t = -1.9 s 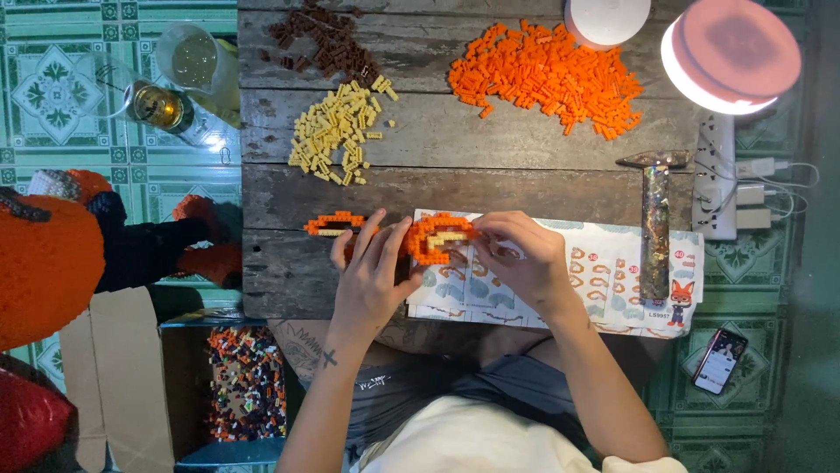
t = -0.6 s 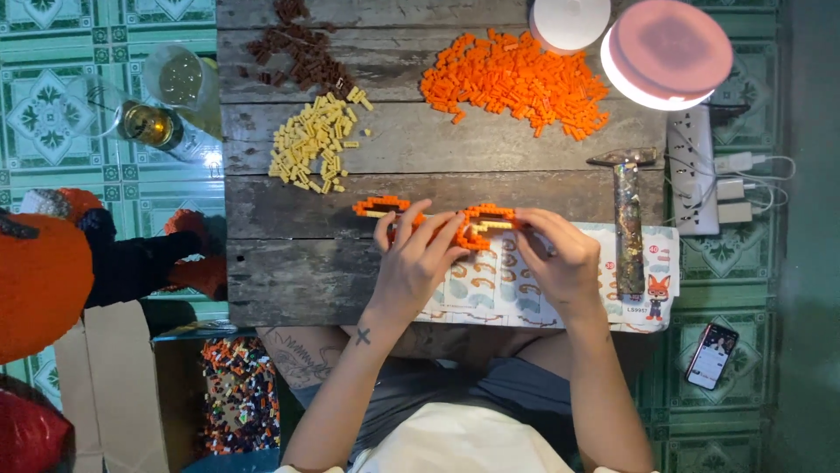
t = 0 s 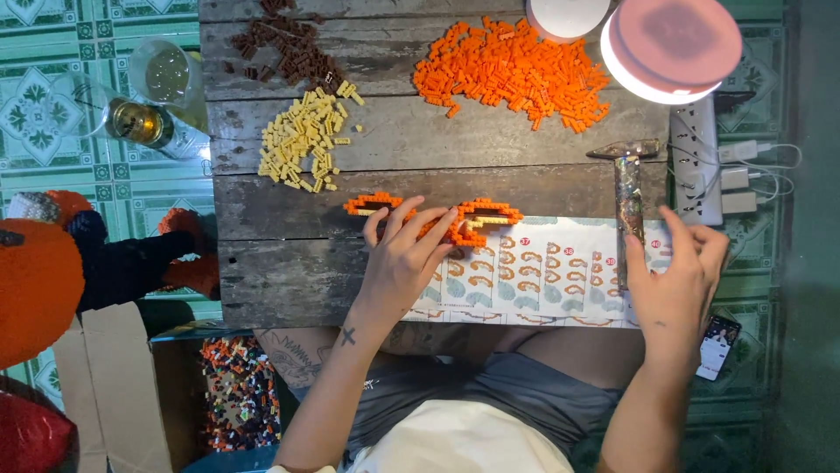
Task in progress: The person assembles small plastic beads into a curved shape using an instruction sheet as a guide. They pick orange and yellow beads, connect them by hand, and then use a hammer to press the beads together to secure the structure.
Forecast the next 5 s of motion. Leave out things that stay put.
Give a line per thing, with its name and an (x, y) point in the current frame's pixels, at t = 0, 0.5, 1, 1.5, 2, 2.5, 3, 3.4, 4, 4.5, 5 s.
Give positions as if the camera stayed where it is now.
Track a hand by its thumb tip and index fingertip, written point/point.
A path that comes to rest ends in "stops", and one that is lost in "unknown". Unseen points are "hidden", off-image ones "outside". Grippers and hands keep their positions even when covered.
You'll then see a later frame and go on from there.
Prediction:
small hammer with a mottled handle: (629, 208) (632, 212) (594, 251) (553, 266) (557, 271) (550, 271) (558, 272) (547, 273) (544, 269) (545, 273) (531, 261)
left hand: (448, 247)/(452, 211) (468, 260)/(466, 216) (462, 250)/(466, 221) (458, 251)/(461, 218) stops
right hand: (631, 242)/(664, 210) (615, 248)/(647, 215) (583, 279)/(615, 230) (552, 307)/(568, 258) (558, 311)/(576, 262) (547, 307)/(566, 260) (547, 308)/(571, 263) (544, 311)/(567, 268) (547, 317)/(552, 265) (545, 322)/(556, 274) (535, 305)/(539, 254)

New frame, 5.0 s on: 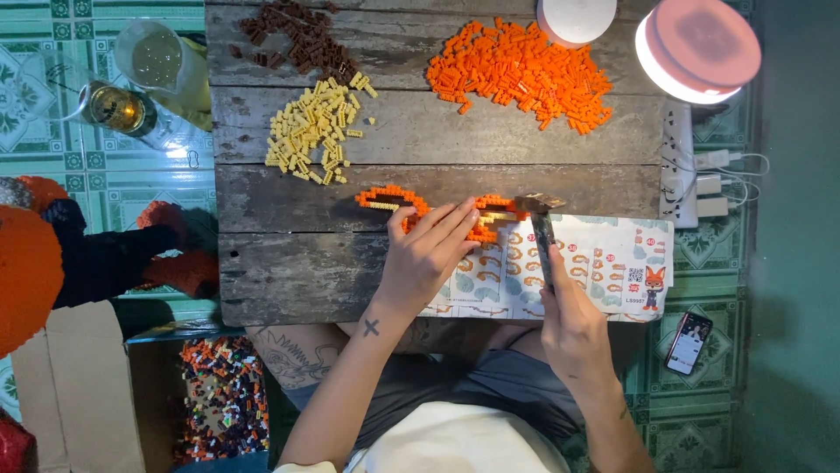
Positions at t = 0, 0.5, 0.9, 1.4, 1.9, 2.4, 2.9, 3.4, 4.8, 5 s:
small hammer with a mottled handle: (547, 254) (542, 251) (546, 248) (528, 247) (517, 248) (522, 250) (527, 246) (518, 251) (510, 259) (510, 261)
right hand: (545, 298)/(553, 247) (542, 296)/(548, 243) (547, 293)/(553, 243) (536, 281)/(530, 236) (529, 283)/(521, 239) (533, 286)/(528, 243) (538, 278)/(530, 232) (531, 283)/(520, 241) (523, 290)/(510, 251) (521, 293)/(509, 253)

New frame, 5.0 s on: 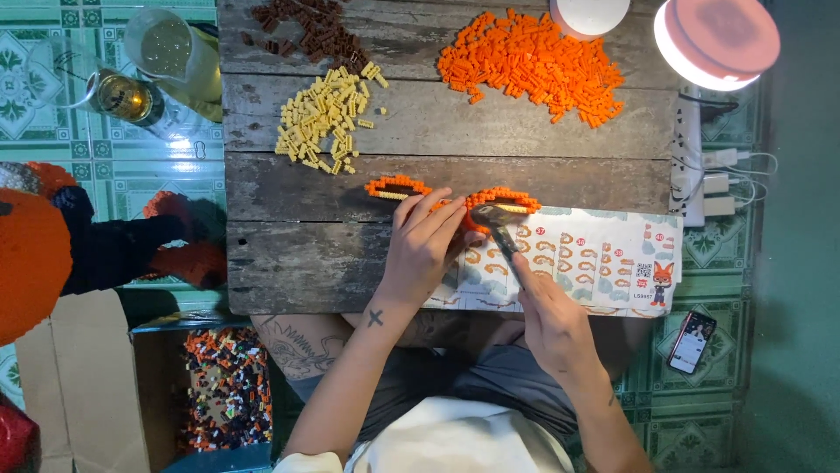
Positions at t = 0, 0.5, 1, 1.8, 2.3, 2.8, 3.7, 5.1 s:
small hammer with a mottled handle: (512, 256) (518, 264) (523, 269) (544, 278) (536, 268) (527, 276) (530, 267) (550, 263)
right hand: (523, 289)/(511, 249) (530, 296)/(518, 258) (533, 301)/(523, 264) (545, 318)/(550, 286) (541, 319)/(541, 268) (537, 322)/(533, 281) (539, 315)/(538, 267) (547, 301)/(560, 263)

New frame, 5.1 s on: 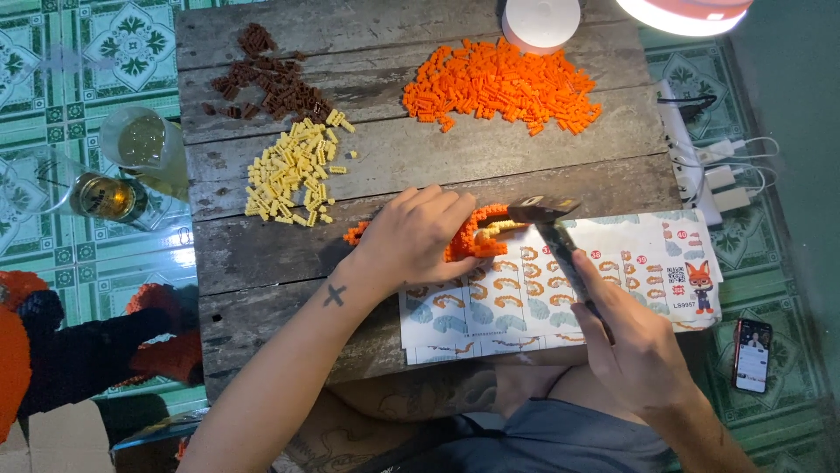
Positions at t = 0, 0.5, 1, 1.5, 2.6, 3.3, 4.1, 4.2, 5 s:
small hammer with a mottled handle: (570, 260) (552, 264) (559, 263) (572, 260) (577, 260) (533, 261) (532, 287) stops
left hand: (473, 255)/(464, 208) (476, 256)/(460, 214) (473, 256)/(461, 208) (472, 256)/(464, 206) (473, 255)/(464, 202) (492, 263)/(447, 216) (492, 260)/(468, 182) (495, 266)/(467, 183) (483, 262)/(468, 185)
right hand: (581, 310)/(582, 255) (566, 315)/(559, 260) (576, 310)/(567, 257) (589, 312)/(582, 252) (592, 313)/(590, 255) (548, 305)/(538, 257) (554, 337)/(541, 288) (548, 333)/(534, 284) (560, 338)/(536, 284)

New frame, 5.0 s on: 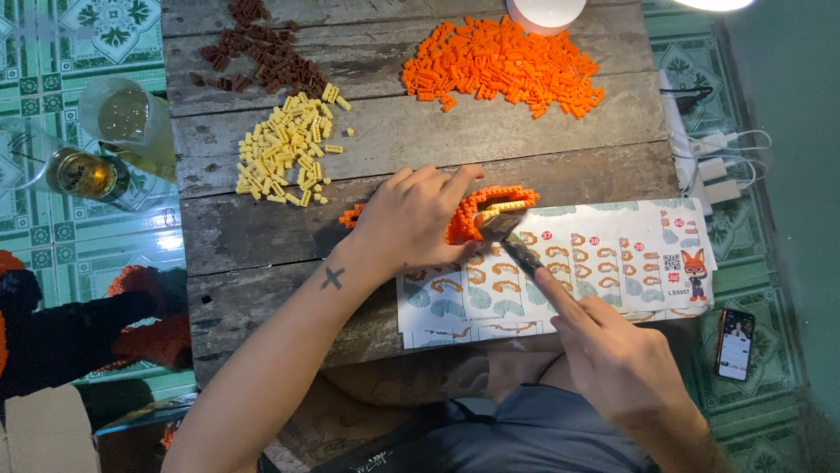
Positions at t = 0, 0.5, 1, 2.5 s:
orange brick model with two ears: (445, 215) (447, 215) (448, 214) (433, 84)
small hammer with a mottled handle: (533, 269) (547, 261) (555, 270) (632, 234)
left hand: (487, 248)/(474, 168) (480, 243)/(476, 167) (474, 240)/(480, 170) (469, 116)/(446, 40)
right hand: (564, 326)/(542, 271) (568, 326)/(555, 263) (565, 325)/(567, 267) (528, 290)/(524, 243)

